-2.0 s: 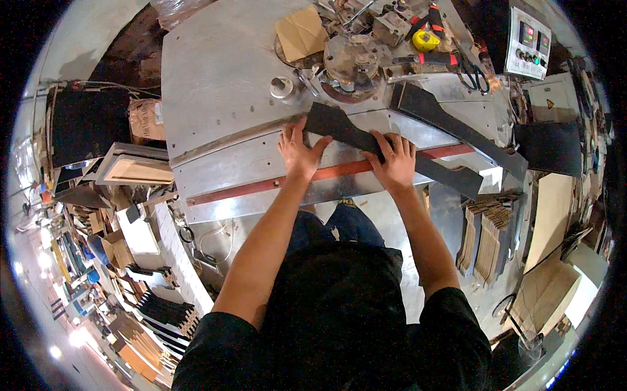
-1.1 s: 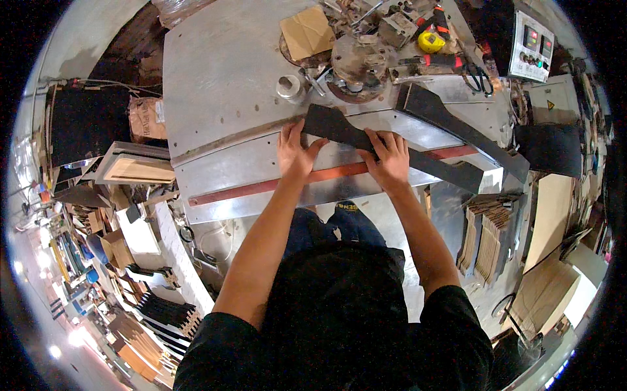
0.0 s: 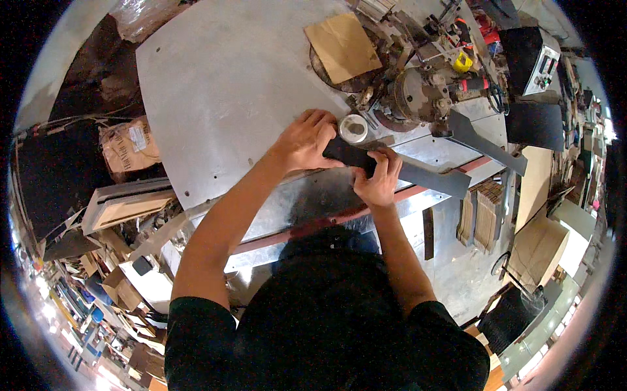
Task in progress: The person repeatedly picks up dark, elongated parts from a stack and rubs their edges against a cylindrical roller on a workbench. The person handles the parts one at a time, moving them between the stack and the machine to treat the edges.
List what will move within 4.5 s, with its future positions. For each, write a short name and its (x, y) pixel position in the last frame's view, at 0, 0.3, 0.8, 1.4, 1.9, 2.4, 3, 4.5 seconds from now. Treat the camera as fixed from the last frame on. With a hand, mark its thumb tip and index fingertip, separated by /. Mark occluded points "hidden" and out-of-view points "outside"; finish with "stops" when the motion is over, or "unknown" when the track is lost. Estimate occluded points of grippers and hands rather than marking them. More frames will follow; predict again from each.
black elongated part with flared ends: (387, 166) (376, 157) (359, 156) (337, 152) (319, 142) (302, 140) (283, 154) (202, 170)
left hand: (338, 163)/(329, 135) (327, 159)/(323, 144) (293, 147)/(303, 145) (317, 159)/(316, 148) (315, 157)/(308, 125) (289, 153)/(278, 119) (278, 169)/(281, 139) (191, 195)/(174, 177)
right hand: (357, 165)/(371, 150) (346, 160)/(362, 151) (380, 175)/(391, 159) (356, 165)/(363, 149) (346, 161)/(362, 141) (385, 173)/(411, 153) (365, 175)/(386, 149) (299, 136)/(306, 115)

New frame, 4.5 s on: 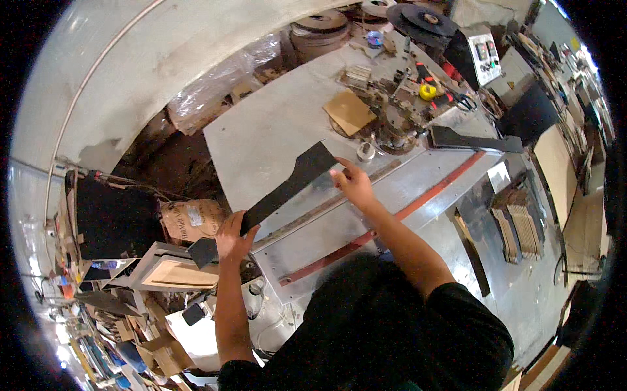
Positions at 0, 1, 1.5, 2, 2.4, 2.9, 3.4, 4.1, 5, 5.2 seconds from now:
black elongated part with flared ends: (266, 205) (327, 166) (351, 155) (343, 161) (366, 148) (366, 152) (362, 160) (361, 152) (397, 152) (403, 191)
left hand: (256, 227)/(243, 211) (346, 187)/(340, 185) (372, 169)/(355, 167) (362, 173)/(348, 178) (388, 165)/(376, 169) (384, 166)/(375, 173) (379, 175)/(370, 178) (379, 171)/(371, 175) (417, 166)/(409, 179) (426, 200)/(419, 214)
right hand: (334, 174)/(336, 162) (475, 83)/(478, 76) (472, 69)/(479, 60) (480, 60)/(488, 58) (480, 58)/(485, 60) (474, 62)/(476, 57) (475, 66)/(477, 66) (484, 64)/(487, 64) (485, 53)/(482, 49) (443, 49)/(427, 42)

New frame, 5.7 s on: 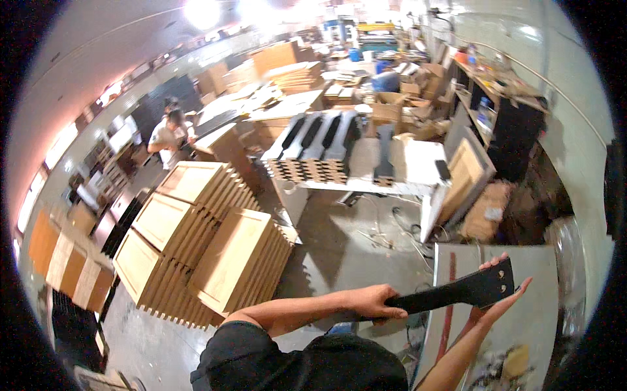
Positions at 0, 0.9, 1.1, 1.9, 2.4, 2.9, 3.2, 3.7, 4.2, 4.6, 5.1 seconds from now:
black elongated part with flared ends: (416, 302) (356, 134) (378, 132) (428, 114) (430, 126) (396, 129) (379, 140) (382, 149) (382, 152) (378, 147) (378, 147)
left hand: (404, 318)/(392, 318) (352, 132)/(369, 140) (375, 124)/(389, 133) (429, 109)/(437, 115) (437, 134)/(438, 135) (404, 137)/(397, 133) (383, 145)/(377, 138) (386, 154)/(378, 147) (386, 155)/(376, 147) (401, 149)/(392, 135) (459, 294)/(475, 280)
right hand: (528, 271)/(505, 254) (403, 201)/(386, 212) (422, 208)/(409, 213) (455, 171)/(444, 179) (422, 170)/(441, 172) (405, 176)/(406, 178) (404, 182)/(406, 182) (408, 187)/(410, 186) (409, 187)/(411, 188) (406, 201)/(411, 205) (422, 319)/(425, 321)

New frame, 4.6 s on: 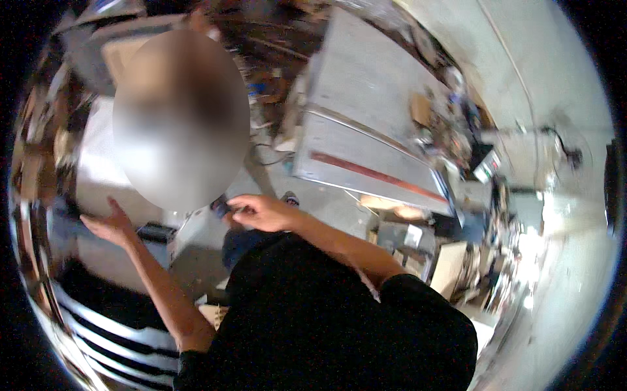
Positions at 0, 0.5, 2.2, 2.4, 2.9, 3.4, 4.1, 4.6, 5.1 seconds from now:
black elongated part with flared ends: hidden (462, 194) (448, 189) (445, 186) (449, 186) (455, 190) (454, 190) (454, 174) (450, 153)
left hand: (111, 193)/(85, 209) (357, 156)/(354, 134) (373, 158)/(371, 143) (378, 160)/(377, 146) (402, 167)/(401, 149) (405, 168)/(401, 150) (396, 168)/(393, 150) (388, 154)/(397, 132) (397, 153)/(400, 136)
right hand: (239, 218)/(233, 203) (370, 200)/(366, 193) (415, 194)/(422, 183) (410, 188)/(418, 176) (409, 184)/(418, 175) (415, 186)/(423, 176) (413, 183)/(419, 173) (406, 173)/(414, 164) (400, 164)/(413, 158)

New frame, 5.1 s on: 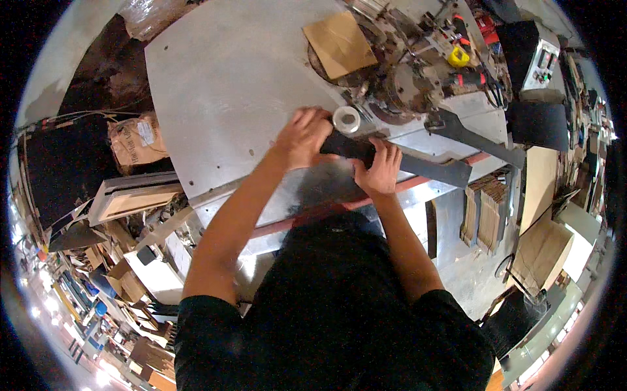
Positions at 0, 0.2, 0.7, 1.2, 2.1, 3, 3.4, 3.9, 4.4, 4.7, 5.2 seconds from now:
black elongated part with flared ends: (387, 159) (376, 151) (362, 146) (340, 143) (307, 136) (275, 150) (257, 148) (242, 161) (209, 262) (199, 315) (193, 328)
left hand: (331, 155)/(323, 126) (332, 151)/(325, 125) (305, 145)/(298, 133) (317, 151)/(313, 142) (286, 147)/(274, 132) (249, 161)/(238, 141) (229, 160)/(219, 137) (219, 179)/(210, 161) (222, 265)/(204, 266) (209, 313)/(195, 320) (201, 327)/(186, 324)
right hand: (355, 157)/(371, 139) (346, 153)/(370, 140) (375, 164)/(387, 153) (350, 156)/(365, 150) (390, 162)/(411, 146) (352, 171)/(373, 151) (339, 160)/(358, 142) (327, 143)/(347, 123) (284, 184)/(279, 165) (250, 252)/(234, 245) (210, 303)/(187, 309)

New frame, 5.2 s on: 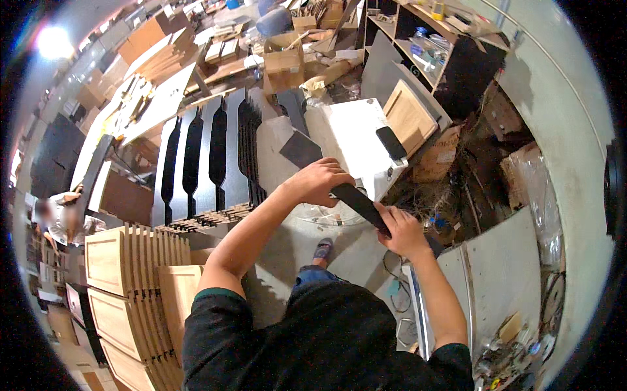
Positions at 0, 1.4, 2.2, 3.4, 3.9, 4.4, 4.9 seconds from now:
black elongated part with flared ends: (343, 191) (306, 140) stops
black elongated part with flared ends: outside outside outside outside outside outside (456, 388)
left hand: (334, 199)/(352, 183) (310, 188)/(303, 179) (308, 186)/(295, 171) (441, 338)/(458, 320) (435, 328)/(458, 311) (430, 320)/(453, 302) (438, 343)/(456, 322)
right hand: (379, 234)/(381, 202) (303, 149)/(317, 135) (311, 151)/(326, 137) outside outside (439, 387)/(450, 388) (445, 374)/(456, 374)

